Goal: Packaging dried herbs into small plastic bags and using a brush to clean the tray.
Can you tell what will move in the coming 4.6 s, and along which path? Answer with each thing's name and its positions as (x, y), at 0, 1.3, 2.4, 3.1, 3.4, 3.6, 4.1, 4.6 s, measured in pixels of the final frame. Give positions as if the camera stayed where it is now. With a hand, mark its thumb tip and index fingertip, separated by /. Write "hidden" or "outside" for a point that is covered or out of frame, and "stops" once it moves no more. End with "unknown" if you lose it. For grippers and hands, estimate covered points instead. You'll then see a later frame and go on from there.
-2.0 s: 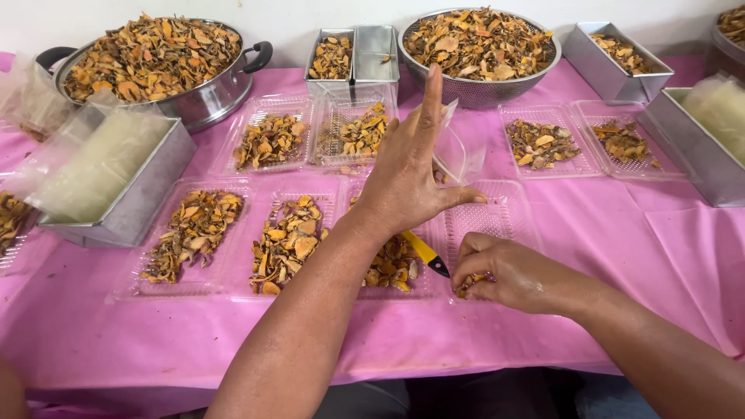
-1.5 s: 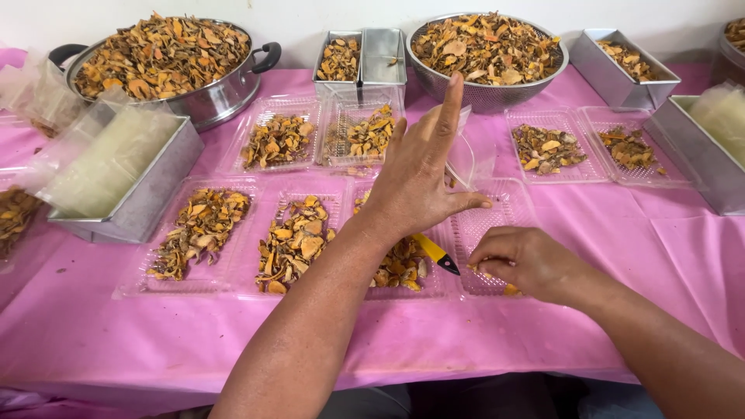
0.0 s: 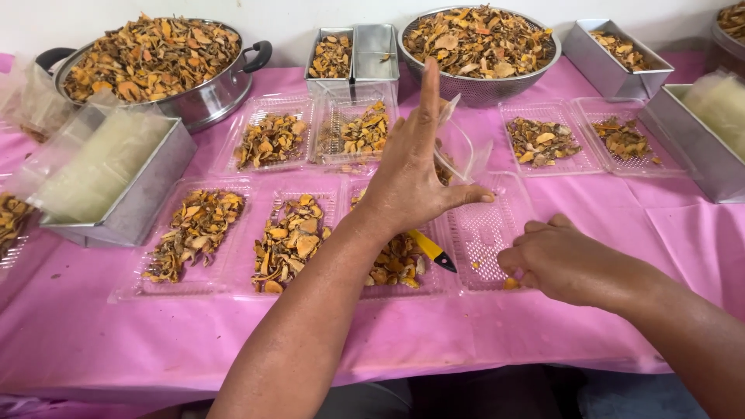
small clear zip bag of dried herbs: (456, 149) (456, 153) (453, 151) (452, 150) (448, 150) (453, 151) (459, 154) (447, 137)
left hand: (498, 204)/(428, 70) (497, 204)/(435, 72) (500, 204)/(423, 66) (498, 199)/(423, 67) (500, 203)/(422, 68) (501, 207)/(427, 70) (500, 206)/(424, 65) (492, 173)/(392, 46)
right hand: (525, 272)/(534, 283) (531, 212)/(524, 211) (523, 274)/(526, 274) (506, 257)/(475, 260) (506, 272)/(503, 277) (509, 231)/(501, 234) (530, 92)/(527, 92) (516, 269)/(521, 272)

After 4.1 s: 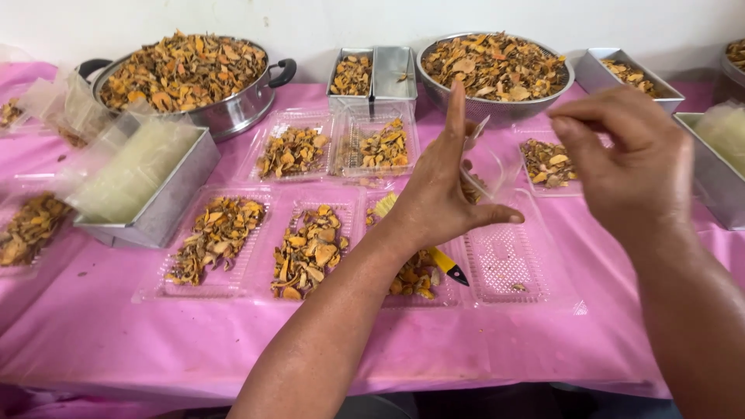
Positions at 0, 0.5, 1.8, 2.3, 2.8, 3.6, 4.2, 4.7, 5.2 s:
small clear zip bag of dried herbs: (484, 172) (474, 156) (485, 159) (480, 157) (484, 150) (519, 157) (514, 160) (499, 172) (508, 188)
left hand: (522, 224)/(455, 88) (518, 192)/(425, 70) (520, 200)/(433, 75) (518, 197)/(436, 73) (527, 195)/(429, 68) (510, 161)/(483, 112) (493, 132)/(492, 120) (492, 143)/(487, 133) (506, 161)/(503, 149)
right hand: (555, 117)/(553, 117) (532, 288)/(537, 291) unknown

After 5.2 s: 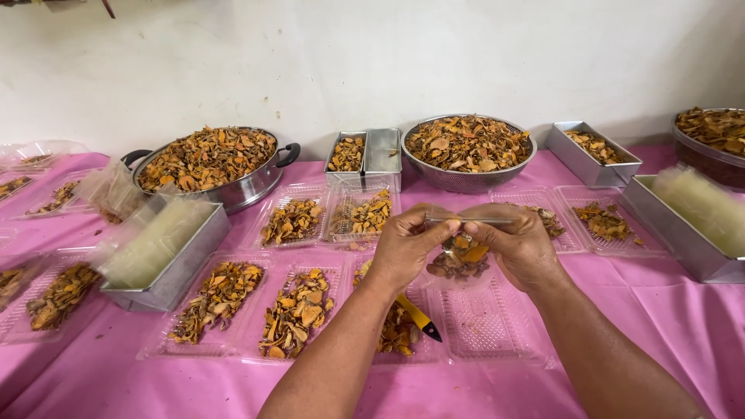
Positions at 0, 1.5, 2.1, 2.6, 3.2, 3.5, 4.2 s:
small clear zip bag of dried herbs: (463, 250) (452, 241) (457, 250) (460, 240) (451, 235) (462, 236) (411, 187)
left hand: (456, 227)/(454, 218) (436, 215)/(434, 213) (448, 225)/(443, 221) (440, 218)/(441, 222) (422, 206)/(426, 204) (432, 211)/(431, 207) (395, 189)/(402, 186)
right hand: (464, 223)/(462, 212) (484, 216)/(473, 209) (465, 230)/(467, 222) (482, 224)/(464, 213) (490, 205)/(479, 207) (497, 200)/(491, 200) (465, 227)/(458, 227)

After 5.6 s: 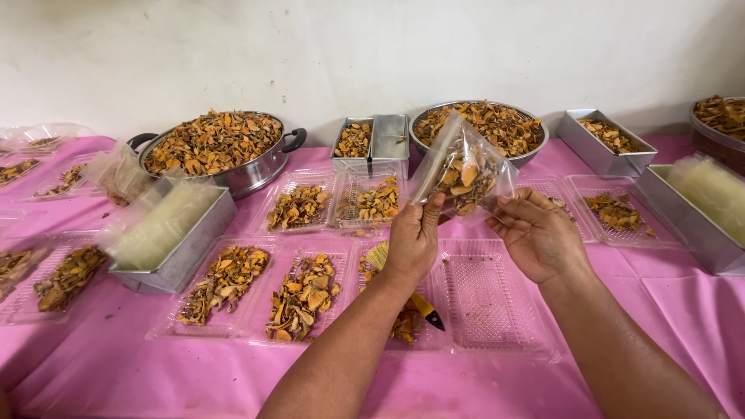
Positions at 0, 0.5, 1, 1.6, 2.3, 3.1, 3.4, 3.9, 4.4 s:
small clear zip bag of dried herbs: (463, 170) (467, 170) (471, 197) (472, 215) (462, 202) (457, 191) (456, 187) (434, 164) (501, 165)
left hand: (437, 201)/(441, 185) (444, 202)/(451, 185) (498, 270)/(462, 164) (492, 287)/(463, 163) (487, 266)/(462, 181) (482, 265)/(459, 185) (482, 261)/(455, 187) (464, 220)/(442, 187) (473, 235)/(457, 183)
right hand: (502, 199)/(510, 200) (505, 193)/(505, 193) (492, 203)/(492, 205) (481, 218)/(476, 219) (482, 219)/(479, 216) (478, 218)/(474, 217) (478, 217)/(472, 217) (457, 231)/(470, 197) (490, 218)/(490, 200)

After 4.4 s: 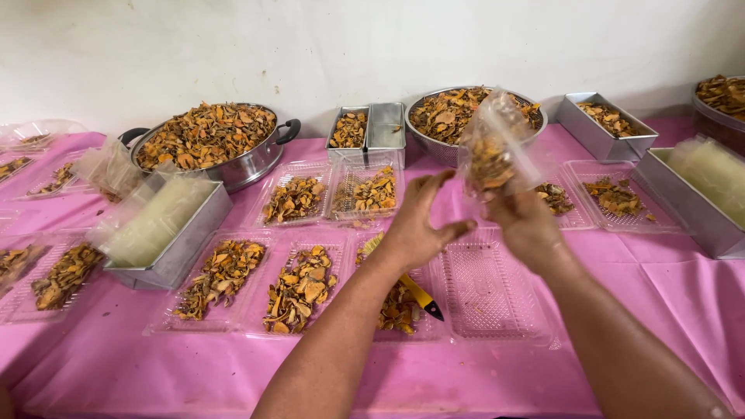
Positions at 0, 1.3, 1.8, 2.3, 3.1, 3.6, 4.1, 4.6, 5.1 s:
small clear zip bag of dried herbs: (497, 151) (472, 175) (467, 185) (472, 181) (503, 162) (482, 157) (476, 167) stops
left hand: (468, 224)/(452, 172) (433, 189)/(434, 164) (436, 190)/(444, 180) (436, 183)/(438, 166) (443, 199)/(449, 175) (451, 281)/(476, 254) (475, 380)/(490, 371) (483, 375)/(494, 360) (495, 397)/(514, 372)
right hand: (486, 206)/(487, 188) (504, 183)/(495, 170) (491, 186)/(474, 172) (504, 178)/(486, 156) (528, 158)/(514, 151) (499, 160)/(498, 153) (487, 184)/(486, 170) (514, 176)/(531, 145) (453, 294)/(403, 288)

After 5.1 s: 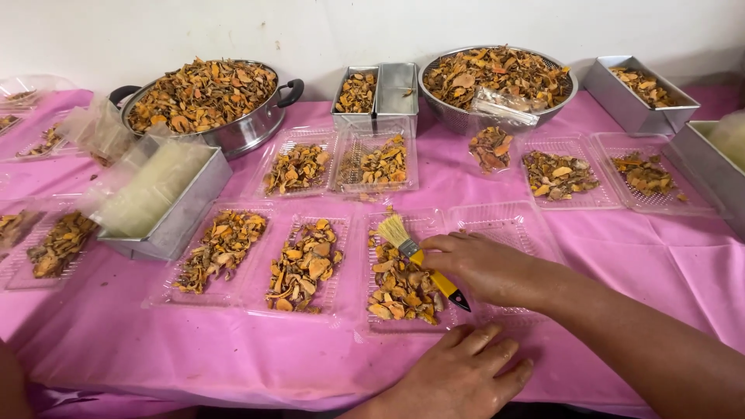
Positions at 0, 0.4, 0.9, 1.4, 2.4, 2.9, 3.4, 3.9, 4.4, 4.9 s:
yellow-handled brush: (424, 261) (425, 263) (436, 273) (478, 256) (493, 244) (461, 247) (476, 249) (471, 261) (524, 274) (522, 230)
clear hinged plastic tray with dried herbs: (452, 267) (452, 267) (471, 280) (492, 276) (510, 284) (522, 287) (527, 288) (525, 288) (521, 288) (531, 278)
left hand: (511, 383)/(532, 359) (456, 381)/(482, 352) (363, 322)/(389, 292) (420, 355)/(434, 340) (437, 364)/(451, 357) (438, 367)/(453, 356) (436, 364)/(450, 353) (437, 362)/(449, 351) (437, 358)/(447, 349) (435, 348)/(447, 335)
right hand: (468, 274)/(414, 266) (432, 290)/(417, 263) (453, 300)/(430, 276) (490, 267)/(472, 261) (493, 252)/(479, 247) (456, 258)/(442, 253) (476, 257)/(461, 256) (469, 269)/(453, 270) (524, 280)/(502, 281) (519, 239)/(500, 235)

